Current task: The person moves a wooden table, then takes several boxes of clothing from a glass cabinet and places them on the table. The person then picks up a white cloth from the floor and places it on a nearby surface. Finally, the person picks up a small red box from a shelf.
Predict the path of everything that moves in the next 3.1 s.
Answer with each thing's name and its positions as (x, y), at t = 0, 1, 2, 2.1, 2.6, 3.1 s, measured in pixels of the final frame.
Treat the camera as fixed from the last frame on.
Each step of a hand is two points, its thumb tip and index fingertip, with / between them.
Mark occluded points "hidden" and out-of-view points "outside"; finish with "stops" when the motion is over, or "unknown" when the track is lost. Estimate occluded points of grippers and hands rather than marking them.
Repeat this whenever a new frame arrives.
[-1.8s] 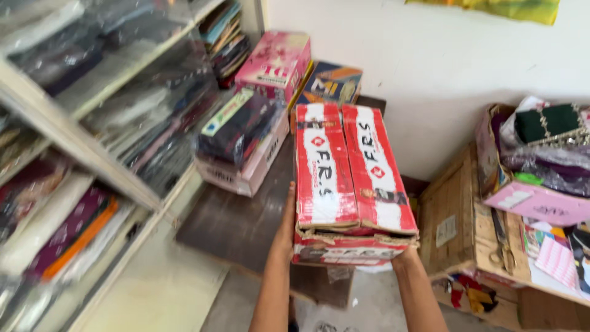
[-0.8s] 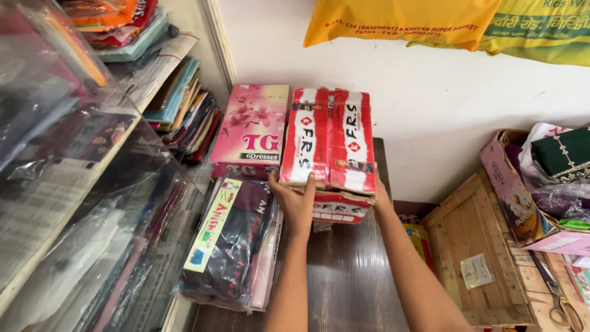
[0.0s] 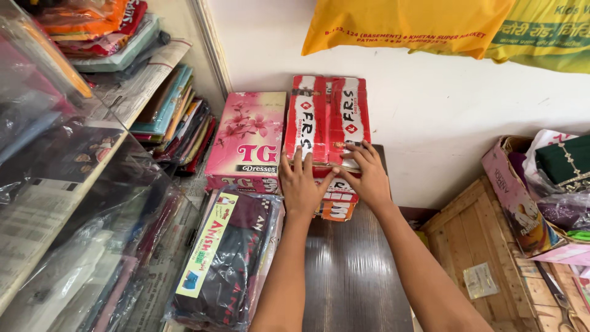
red and white F.R.S cardboard box: (327, 127) (333, 207) hidden hidden hidden hidden
left hand: (336, 172)/(306, 154) outside/(231, 330) unknown
right hand: (335, 171)/(344, 157) outside unknown

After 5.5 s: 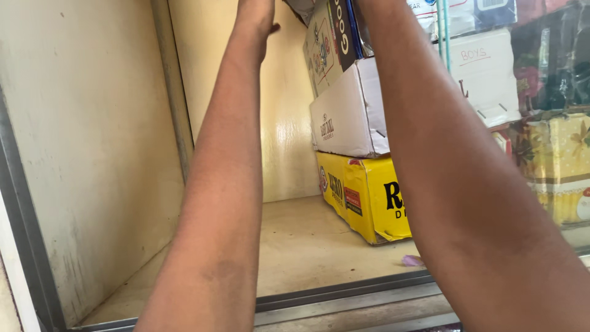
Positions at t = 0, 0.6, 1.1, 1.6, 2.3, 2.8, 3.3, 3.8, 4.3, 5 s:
orange Sweeden dresses box: hidden outside outside (219, 84) hidden hidden hidden hidden hidden hidden

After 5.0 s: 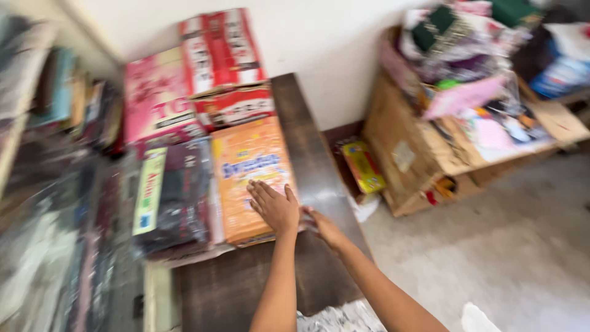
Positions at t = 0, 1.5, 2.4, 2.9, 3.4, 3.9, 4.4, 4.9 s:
left hand: (286, 186)/(263, 179) outside outside unknown
right hand: (313, 208)/(304, 207) outside outside unknown

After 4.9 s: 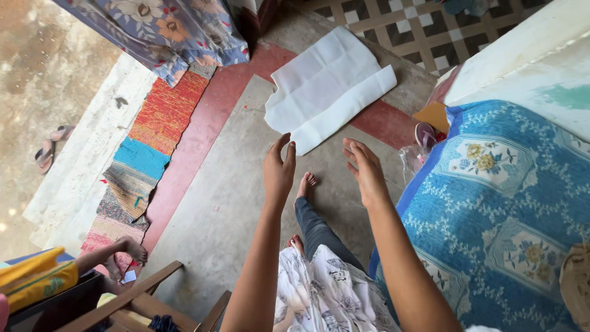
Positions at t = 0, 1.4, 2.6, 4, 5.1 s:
large white cloth sheet: (327, 89) (343, 108) (343, 117) (496, 225) outside
brown paper bag: (577, 281) (577, 281) (577, 281) (577, 281) outside
left hand: (292, 144)/(288, 137) (304, 150)/(303, 147) (396, 125)/(416, 111) outside outside
right hand: (354, 147)/(347, 142) (309, 150)/(313, 145) (410, 135)/(419, 125) outside outside

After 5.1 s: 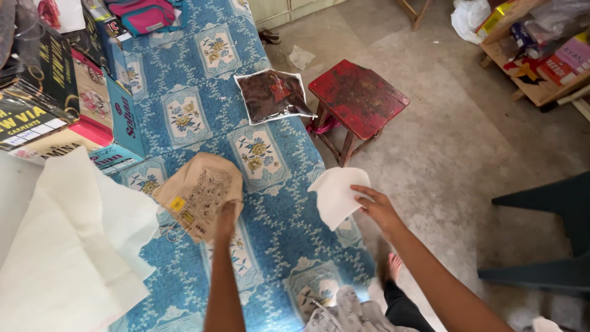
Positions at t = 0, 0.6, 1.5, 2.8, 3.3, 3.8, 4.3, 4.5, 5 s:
small white cloth piece: (338, 194) (372, 156) (299, 162) hidden hidden hidden hidden hidden hidden
left hand: (237, 193)/(233, 193) (353, 166)/(336, 176) (285, 164)/(273, 167) (319, 65)/(316, 66) outside outside outside outside outside
right hand: (356, 198)/(350, 188) (402, 156)/(389, 144) (333, 127)/(327, 128) (340, 67)/(337, 66) outside outside outside outside outside

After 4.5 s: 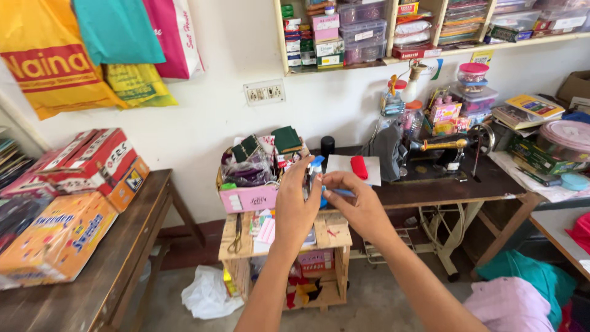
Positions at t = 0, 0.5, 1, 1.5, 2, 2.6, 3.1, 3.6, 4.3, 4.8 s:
small red Surf Excel packet: hidden (293, 22) (293, 22) (293, 22) (293, 22) (293, 21) (302, 52) (317, 64) (333, 79) (337, 97)
left hand: (316, 178)/(311, 160) (311, 108)/(310, 95) (302, 85)/(303, 70) (300, 78)/(301, 62) (300, 83)/(298, 72) (292, 71)/(292, 53) (302, 55)/(304, 52) (313, 62)/(312, 59) (321, 73)/(328, 77) (327, 95)/(335, 100)
right hand: (327, 195)/(325, 183) (318, 117)/(315, 110) (307, 93)/(305, 81) (307, 81)/(307, 68) (306, 85)/(304, 71) (303, 26)/(301, 20) (313, 66)/(313, 62) (332, 66)/(333, 61) (349, 81)/(347, 80) (349, 100)/(355, 96)

